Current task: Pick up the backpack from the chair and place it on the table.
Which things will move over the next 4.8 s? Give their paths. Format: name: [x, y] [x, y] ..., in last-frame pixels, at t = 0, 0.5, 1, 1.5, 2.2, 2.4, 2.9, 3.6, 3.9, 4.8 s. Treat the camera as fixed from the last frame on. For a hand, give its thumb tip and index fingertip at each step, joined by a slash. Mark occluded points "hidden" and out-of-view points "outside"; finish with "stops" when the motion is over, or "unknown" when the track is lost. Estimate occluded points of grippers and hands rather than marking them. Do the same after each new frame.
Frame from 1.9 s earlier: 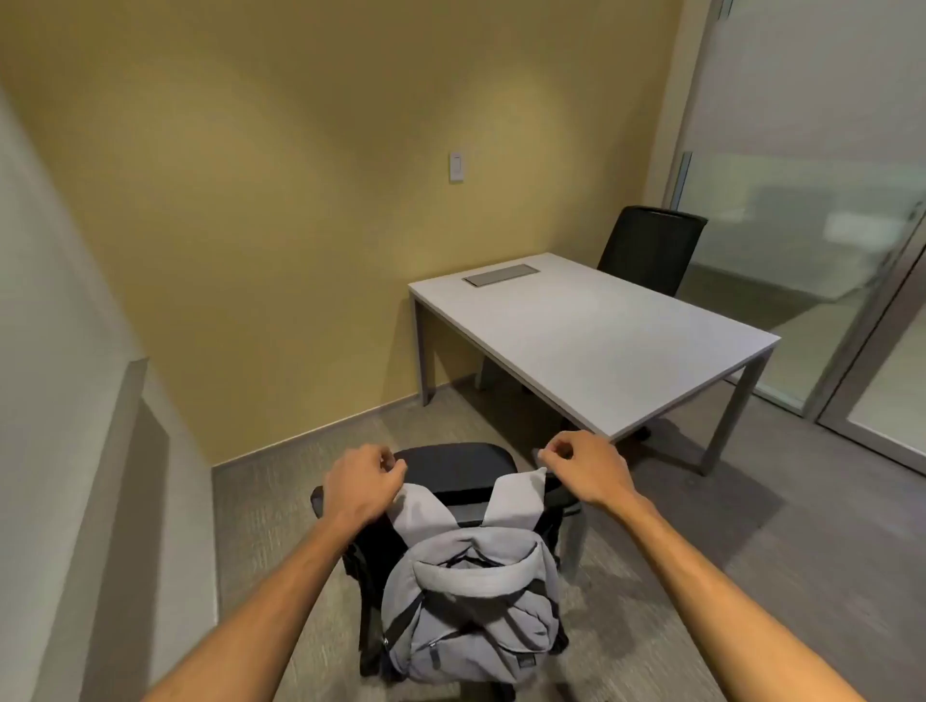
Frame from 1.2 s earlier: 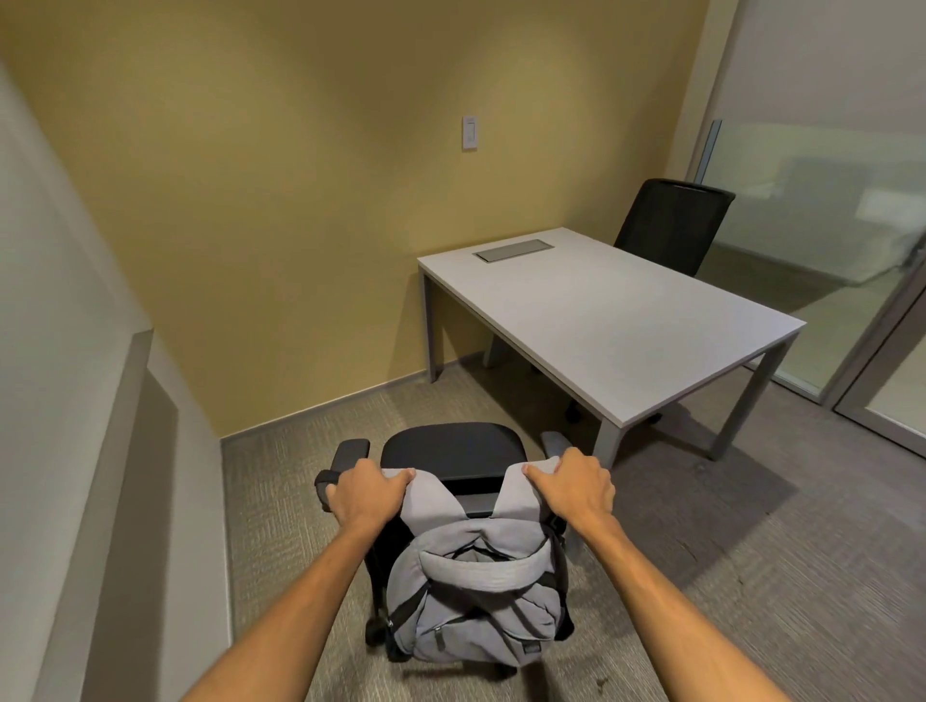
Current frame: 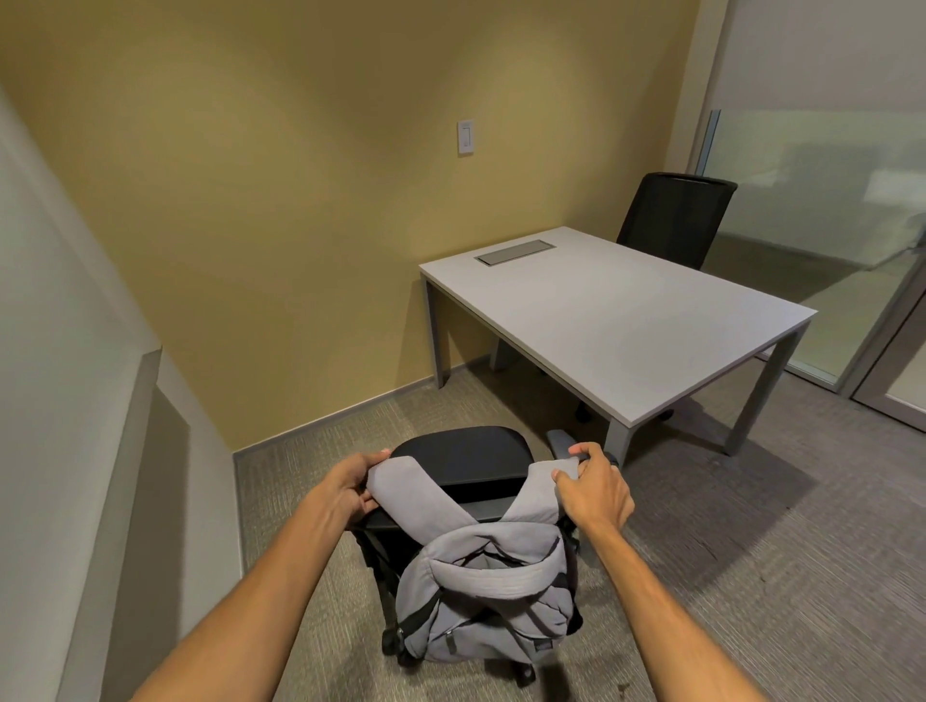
gray backpack: [485, 582] [473, 593] [491, 614] [505, 611] [507, 604] [512, 605] [537, 595] [544, 592] [545, 608] [629, 672]
left hand: [390, 457]/[386, 465] [325, 495]/[324, 505] [331, 524]/[333, 524] [338, 541]/[345, 535] [346, 540]/[353, 533] [347, 538]/[354, 530] [371, 538]/[374, 532] [381, 537]/[383, 532] [382, 541]/[387, 537] [468, 565]/[473, 553]
right hand: [557, 474]/[574, 450] [551, 479]/[571, 452] [565, 470]/[591, 448] [579, 481]/[585, 490] [553, 458]/[581, 468] [570, 453]/[578, 458] [615, 445]/[622, 451] [628, 447]/[634, 454] [650, 475]/[644, 477] [694, 341]/[677, 341]

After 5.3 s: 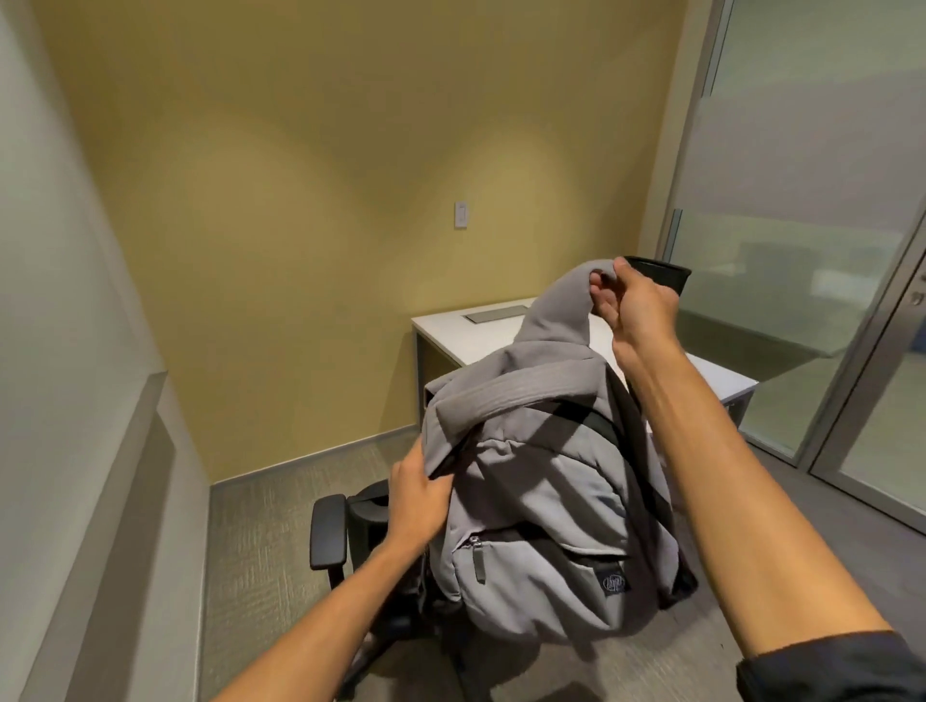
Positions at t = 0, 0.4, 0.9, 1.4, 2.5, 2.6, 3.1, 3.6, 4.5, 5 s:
gray backpack: [547, 492] [524, 498] [501, 422] [523, 361] [392, 279] [391, 275] [392, 285] [388, 260] [433, 264] [443, 271]
left hand: [452, 470]/[452, 436] [461, 395]/[475, 378] [454, 287]/[450, 292] [447, 313]/[445, 308] [360, 265]/[360, 274] [360, 264]/[360, 273] [372, 281]/[370, 281] [377, 268]/[380, 270] [424, 270]/[426, 280] [435, 274]/[432, 279]
right hand: [616, 264]/[613, 273] [633, 320]/[641, 332] [563, 412]/[575, 378] [588, 282]/[594, 288] [431, 276]/[447, 271] [431, 275]/[447, 276] [425, 280]/[442, 281] [419, 265]/[437, 267] [458, 264]/[466, 261] [467, 270]/[477, 267]

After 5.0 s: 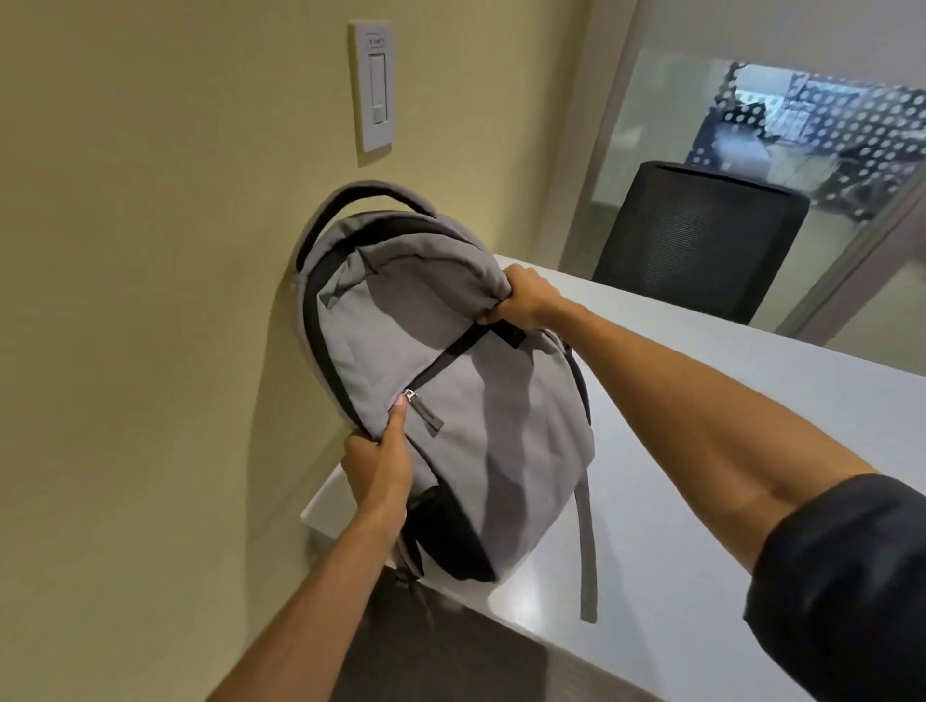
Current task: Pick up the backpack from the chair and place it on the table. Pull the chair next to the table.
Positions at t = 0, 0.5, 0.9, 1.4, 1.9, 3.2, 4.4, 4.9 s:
gray backpack: [446, 388] [424, 377] [418, 390] [427, 395] [454, 425] stops
left hand: [400, 397]/[399, 422] [427, 453]/[401, 464] [416, 449]/[399, 475] [402, 431]/[327, 422] [590, 606]/[559, 576] unknown
right hand: [478, 323]/[495, 294] [479, 335]/[497, 321] [464, 332]/[492, 324] [487, 352]/[511, 299] [759, 495]/[744, 474] unknown

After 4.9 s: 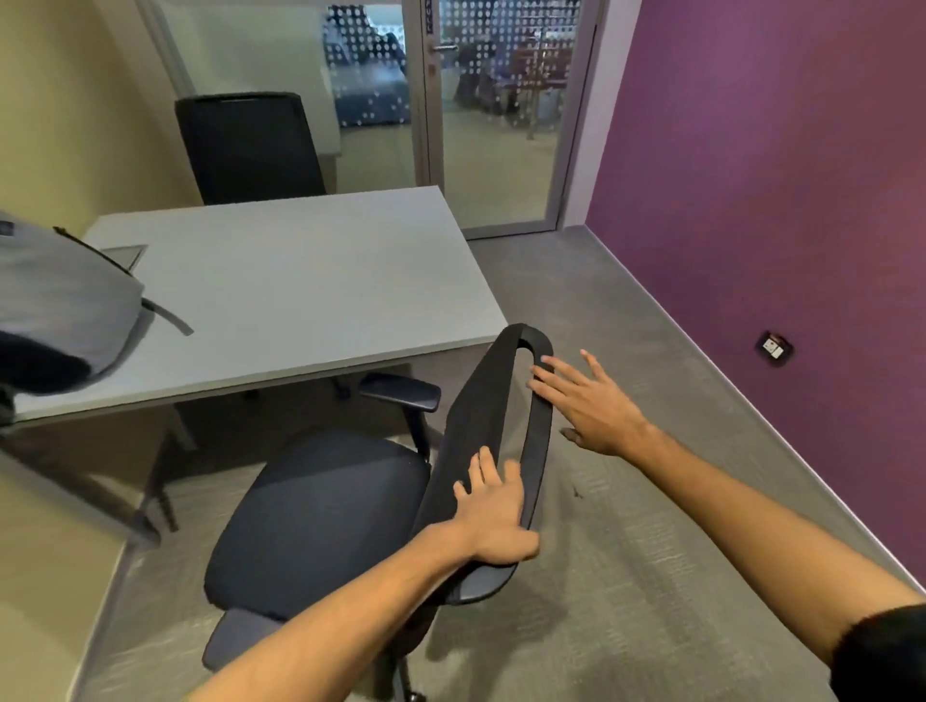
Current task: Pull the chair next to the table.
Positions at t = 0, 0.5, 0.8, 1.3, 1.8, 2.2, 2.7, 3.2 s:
black office chair with armrests: [398, 507] [323, 503] [287, 505] [251, 480] [220, 438] [235, 406] [244, 384] [238, 388]
left hand: [519, 545]/[506, 462] [346, 594]/[389, 503] [262, 585]/[290, 517] [190, 546]/[158, 534] [136, 441]/[134, 436] [163, 398]/[162, 392] [174, 375]/[173, 369] [170, 378]/[165, 363]
right hand: [558, 433]/[530, 380] [441, 486]/[475, 429] [378, 504]/[427, 447] [274, 497]/[335, 467] [207, 426]/[277, 415] [231, 382]/[292, 374] [240, 359]/[297, 354] [234, 360]/[289, 352]

